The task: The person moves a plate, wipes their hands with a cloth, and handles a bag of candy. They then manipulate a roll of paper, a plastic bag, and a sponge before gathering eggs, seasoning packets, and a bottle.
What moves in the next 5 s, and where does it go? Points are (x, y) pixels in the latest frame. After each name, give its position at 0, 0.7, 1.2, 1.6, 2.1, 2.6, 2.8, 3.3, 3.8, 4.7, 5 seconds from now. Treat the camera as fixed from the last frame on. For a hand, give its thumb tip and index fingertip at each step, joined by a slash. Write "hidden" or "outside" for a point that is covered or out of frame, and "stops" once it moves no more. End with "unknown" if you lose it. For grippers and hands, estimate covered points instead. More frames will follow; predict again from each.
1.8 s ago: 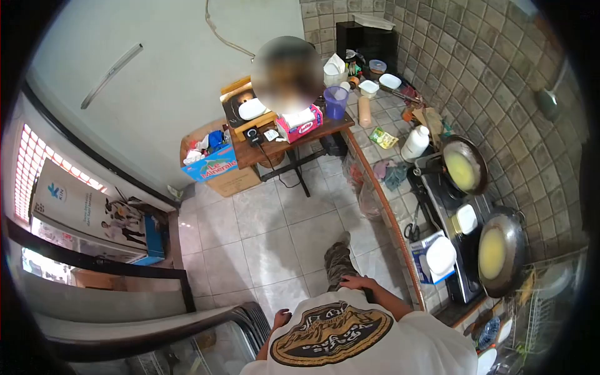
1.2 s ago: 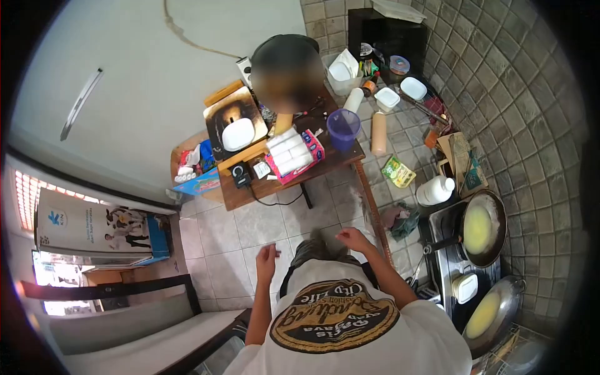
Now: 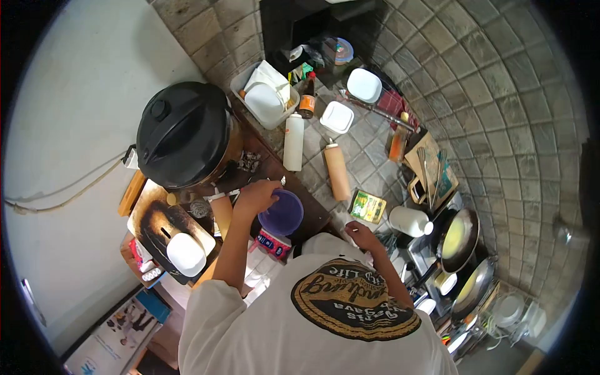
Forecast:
clear plastic bag with red label: (302, 53) (302, 53) (300, 50) (304, 50) (307, 51) (357, 109) (389, 167) (391, 189) stops
sauce bottle with red cap: (307, 99) (307, 99) (307, 99) (307, 99) (307, 99) (307, 99) (307, 99) (307, 99) (307, 99) (313, 95) (318, 107)
left hand: (277, 199)/(278, 190) (311, 64)/(309, 62) (291, 51)/(291, 50) (287, 45)/(289, 44) (291, 43)/(292, 44) (356, 106)/(348, 104) (389, 163)/(388, 161) (394, 193)/(388, 187) (349, 106)/(346, 110) (316, 116)/(317, 107) (319, 126)/(320, 118)
right hand: (346, 230)/(347, 227) (368, 227)/(367, 225) (376, 228)/(370, 228) (376, 220)/(371, 221) (377, 220)/(372, 221) (378, 220)/(374, 221) (384, 221)/(380, 219) (390, 229)/(386, 226) (381, 226)/(377, 223) (383, 233)/(380, 231) (382, 231)/(380, 230)

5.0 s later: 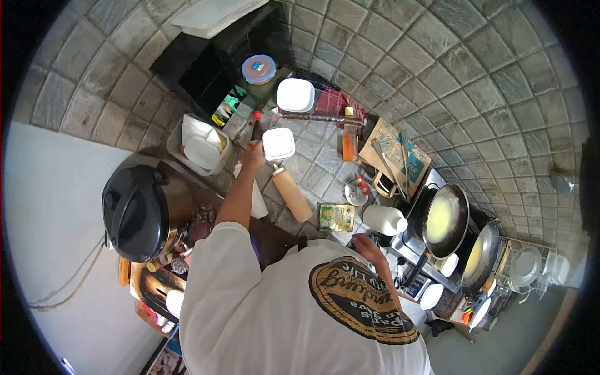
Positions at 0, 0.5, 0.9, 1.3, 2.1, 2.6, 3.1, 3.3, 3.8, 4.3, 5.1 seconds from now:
sauce bottle with red cap: (256, 135) (269, 146) (270, 151) (268, 147) (341, 165) (342, 172) stops
white plate with paper: (202, 146) (202, 146) (202, 146) (202, 146) (202, 146) (202, 146) (202, 146) (202, 146) (202, 146) (213, 152) (213, 156)
left hand: (262, 154)/(261, 145) (276, 166)/(276, 160) (277, 167)/(270, 154) (279, 169)/(259, 160) (346, 173)/(340, 157) (301, 136)/(295, 127) (201, 89)/(165, 86) (197, 95)/(165, 87) (230, 157)/(214, 149) (233, 174)/(233, 167) (222, 154)/(226, 149)

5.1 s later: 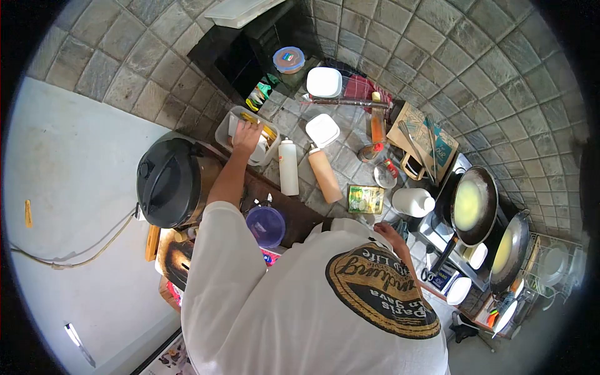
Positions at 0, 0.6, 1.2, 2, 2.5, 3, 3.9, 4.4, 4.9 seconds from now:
white plate with paper: (246, 134) (270, 116) (346, 108) (356, 122) stops
strip of yellow seasoning packets: (261, 128) (261, 128) (261, 128) (261, 128) (257, 122) (260, 97) (326, 138) stops
small orange packet: hidden hidden hidden hidden hidden hidden (269, 141) (268, 134) (285, 88)
left hand: (255, 133)/(258, 129) (248, 109)/(252, 102) (337, 119)/(335, 116) (257, 111)/(253, 111) (269, 124)/(265, 125) (275, 122)/(269, 115) (259, 132)/(258, 130) (270, 135)/(267, 135) (259, 112)/(257, 115)

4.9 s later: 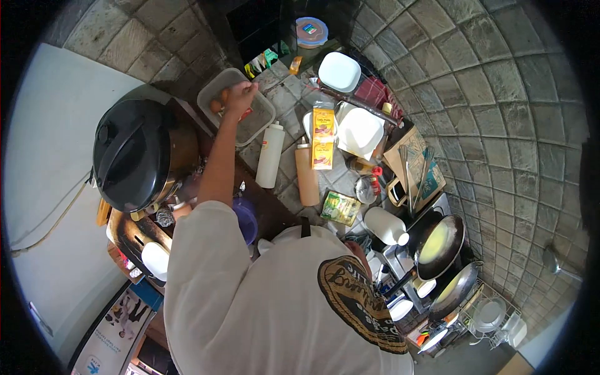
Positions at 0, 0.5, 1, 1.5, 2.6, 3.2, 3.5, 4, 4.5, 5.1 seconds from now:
small orange packet: (295, 65) (300, 109) stops
red sauce sachet: (243, 113) (243, 113) (252, 122) (245, 116) (332, 174) stops
three brown eggs: (222, 99) (222, 99) (222, 99) (222, 99) (222, 99) (232, 97) (237, 97) (241, 99) (245, 111) (245, 118)
left hand: (257, 85)/(253, 86) (248, 120)/(245, 115) (246, 120)/(241, 114) (248, 117)/(244, 107) (293, 113)/(289, 117) (249, 100)/(229, 91) (250, 100)/(235, 91) (255, 101)/(242, 92) (257, 110)/(248, 105) (254, 122)/(251, 120)

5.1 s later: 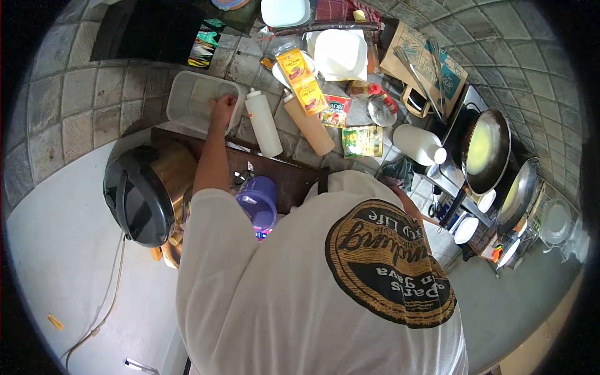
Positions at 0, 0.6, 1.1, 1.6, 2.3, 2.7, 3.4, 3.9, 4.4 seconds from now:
three brown eggs: (226, 101) (225, 104) (226, 105) (226, 105) (286, 116) (348, 122) (332, 97) (334, 97) (339, 96)
left hand: (236, 100)/(233, 100) (233, 102)/(230, 103) (234, 104)/(231, 104) (228, 98)/(224, 104) (286, 94)/(291, 105) (344, 100)/(351, 114) (332, 84)/(325, 105) (331, 87)/(323, 105) (347, 102)/(330, 96)
right hand: (388, 192)/(384, 190) (388, 192)/(386, 191) (388, 191)/(386, 191) (387, 190)/(385, 192) (383, 190)/(380, 185) (397, 184)/(394, 179) (401, 187)/(397, 185) (400, 188)/(398, 186) (396, 189)/(394, 187)

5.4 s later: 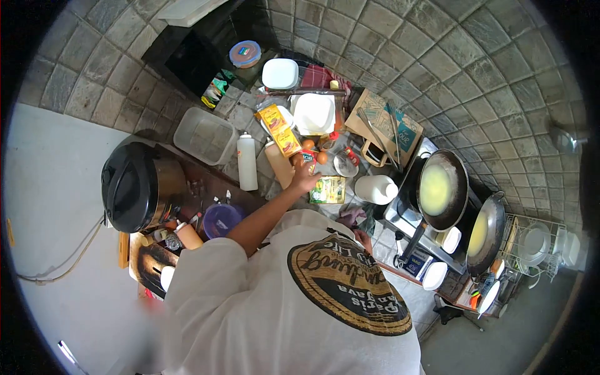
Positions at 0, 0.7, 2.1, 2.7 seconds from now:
clear plastic tub: (205, 136) (203, 134) (414, 298) (446, 322)
left hand: (318, 172)/(310, 159) (215, 149)/(222, 146) (384, 300)/(387, 291) (393, 296)/(395, 292)
right hand: (354, 232)/(353, 230) (354, 211)/(351, 211) (407, 325)/(417, 317) (431, 332)/(431, 330)

